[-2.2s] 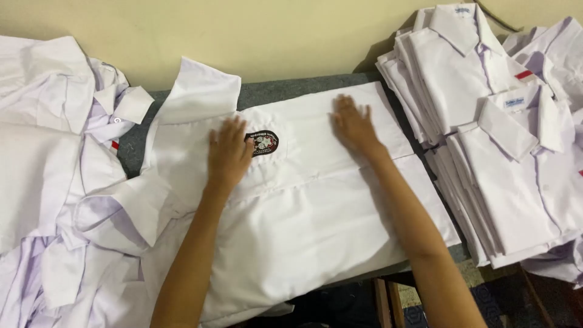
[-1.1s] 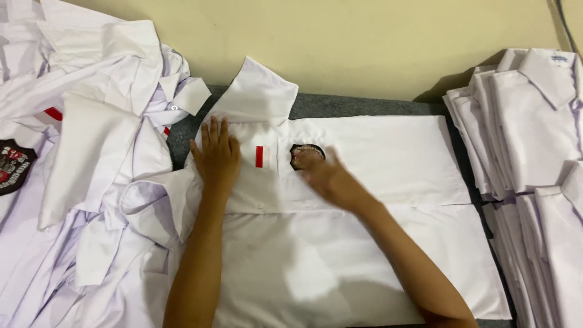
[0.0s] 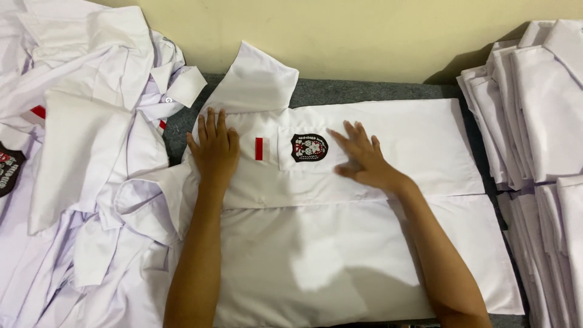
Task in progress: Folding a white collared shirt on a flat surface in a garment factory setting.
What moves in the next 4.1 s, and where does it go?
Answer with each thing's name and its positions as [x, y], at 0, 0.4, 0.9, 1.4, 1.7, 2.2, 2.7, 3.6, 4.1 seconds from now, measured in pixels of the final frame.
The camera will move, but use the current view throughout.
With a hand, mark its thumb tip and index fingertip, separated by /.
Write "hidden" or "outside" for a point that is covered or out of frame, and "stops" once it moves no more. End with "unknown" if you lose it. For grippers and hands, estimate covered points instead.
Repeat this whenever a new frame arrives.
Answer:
left hand: [231, 132]/[222, 113] [231, 132]/[222, 113] [232, 133]/[223, 114] [233, 133]/[223, 114] [233, 134]/[224, 115] [232, 131]/[232, 109] [153, 215]/[158, 205] [204, 213]/[204, 190] [218, 214]/[197, 192]
right hand: [334, 171]/[331, 133] [316, 175]/[322, 133] [321, 170]/[319, 137] [307, 153]/[298, 131] [316, 122]/[316, 103] [358, 135]/[368, 116] [258, 198]/[252, 194] [240, 194]/[240, 195] [226, 202]/[231, 196]

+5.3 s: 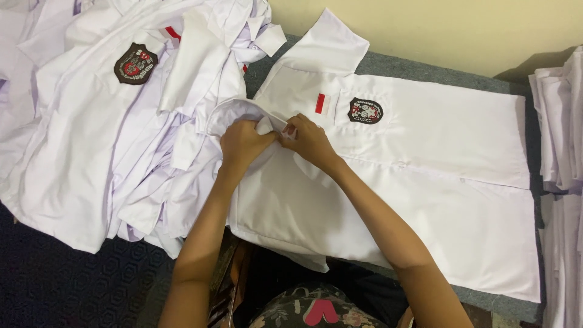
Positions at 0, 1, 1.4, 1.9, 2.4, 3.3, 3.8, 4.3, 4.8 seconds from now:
left hand: [282, 130]/[263, 140] [281, 138]/[266, 133] [282, 135]/[265, 123] [283, 132]/[265, 123] [284, 135]/[267, 124] [284, 135]/[265, 120] [289, 132]/[266, 120] [263, 128]/[252, 119] [268, 132]/[280, 107]
right hand: [278, 141]/[286, 132] [281, 137]/[286, 137] [288, 140]/[295, 137] [289, 134]/[297, 135] [285, 136]/[289, 140] [284, 135]/[284, 138] [281, 140]/[286, 141] [280, 142]/[287, 136] [283, 136]/[292, 139]

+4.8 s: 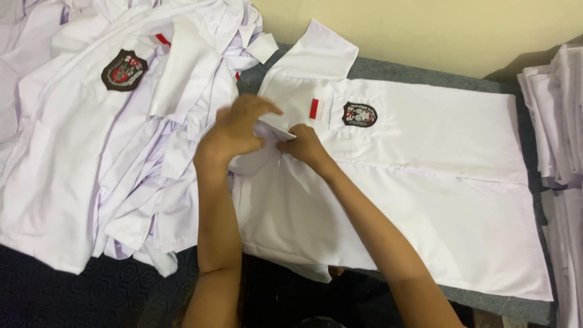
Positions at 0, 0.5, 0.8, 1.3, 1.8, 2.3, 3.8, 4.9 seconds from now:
left hand: [262, 138]/[274, 113] [258, 133]/[269, 136] [259, 134]/[268, 136] [264, 135]/[269, 136] [263, 135]/[270, 136] [262, 132]/[270, 136] [246, 155]/[265, 137] [260, 163]/[262, 155]
right hand: [277, 144]/[287, 147] [279, 149]/[285, 141] [274, 148]/[282, 144] [278, 148]/[280, 145] [277, 149]/[283, 148] [279, 148]/[284, 146] [277, 152]/[274, 145] [272, 153]/[270, 148]

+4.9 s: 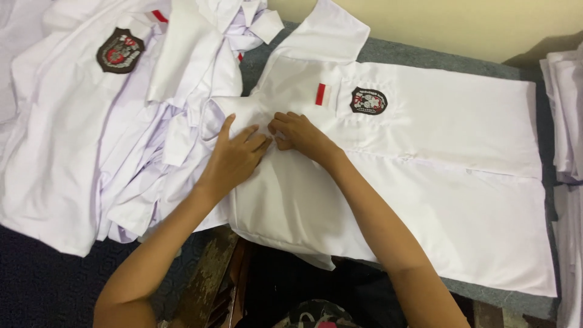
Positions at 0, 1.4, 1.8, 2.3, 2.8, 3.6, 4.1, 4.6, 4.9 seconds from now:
left hand: [266, 151]/[268, 142] [263, 151]/[269, 148] [263, 150]/[269, 147] [260, 148]/[264, 147] [249, 140]/[260, 144] [313, 143]/[313, 143] [312, 133]/[313, 139] [315, 130]/[313, 138] [317, 130]/[313, 137]
right hand: [278, 139]/[276, 134] [287, 145]/[276, 141] [278, 143]/[271, 135] [383, 158]/[376, 137] [522, 164]/[526, 148] [335, 153]/[335, 153] [319, 151]/[323, 146] [320, 147]/[326, 146] [319, 149]/[322, 142]

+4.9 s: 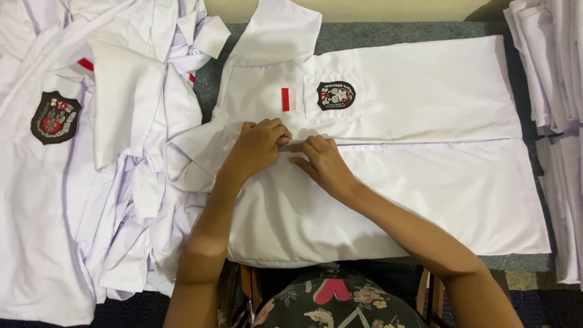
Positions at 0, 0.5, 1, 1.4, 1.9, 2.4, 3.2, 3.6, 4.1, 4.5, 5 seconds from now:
left hand: [287, 138]/[285, 144] [288, 141]/[285, 148] [281, 144]/[285, 149] [293, 159]/[290, 147] [290, 156]/[289, 143] [288, 156]/[284, 146] [288, 157]/[276, 157] [288, 157]/[278, 155] [286, 154]/[280, 151] [287, 158]/[287, 131] [275, 159]/[277, 133]
right hand: [293, 158]/[294, 151] [294, 155]/[295, 151] [293, 156]/[297, 154] [296, 155]/[300, 153] [295, 155]/[296, 142] [293, 154]/[297, 150] [292, 152]/[293, 155] [294, 155]/[296, 158] [306, 165]/[302, 159] [372, 163]/[364, 142] [488, 142]/[487, 119]

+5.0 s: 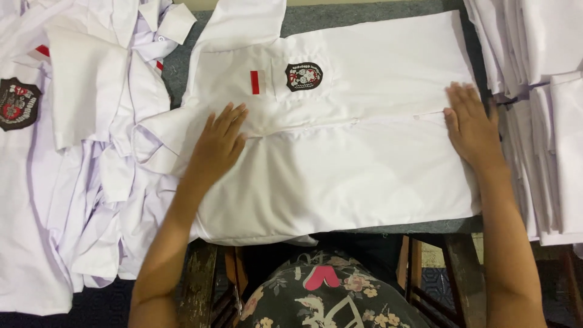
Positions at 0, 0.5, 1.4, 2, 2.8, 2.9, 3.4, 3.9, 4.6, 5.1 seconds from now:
left hand: [247, 139]/[247, 113] [272, 181]/[267, 147] [304, 172]/[300, 149] [303, 164]/[299, 139] [304, 169]/[301, 142] [304, 169]/[301, 142] [304, 169]/[300, 142] [334, 194]/[335, 164] [340, 205]/[353, 192] [261, 172]/[269, 159]
right hand: [448, 112]/[448, 90] [328, 208]/[314, 182] [319, 238]/[309, 207] [322, 164]/[321, 136] [388, 151]/[388, 133] [363, 156]/[360, 133] [385, 164]/[378, 140] [429, 156]/[434, 129] [447, 147]/[446, 124] [390, 190]/[382, 164]

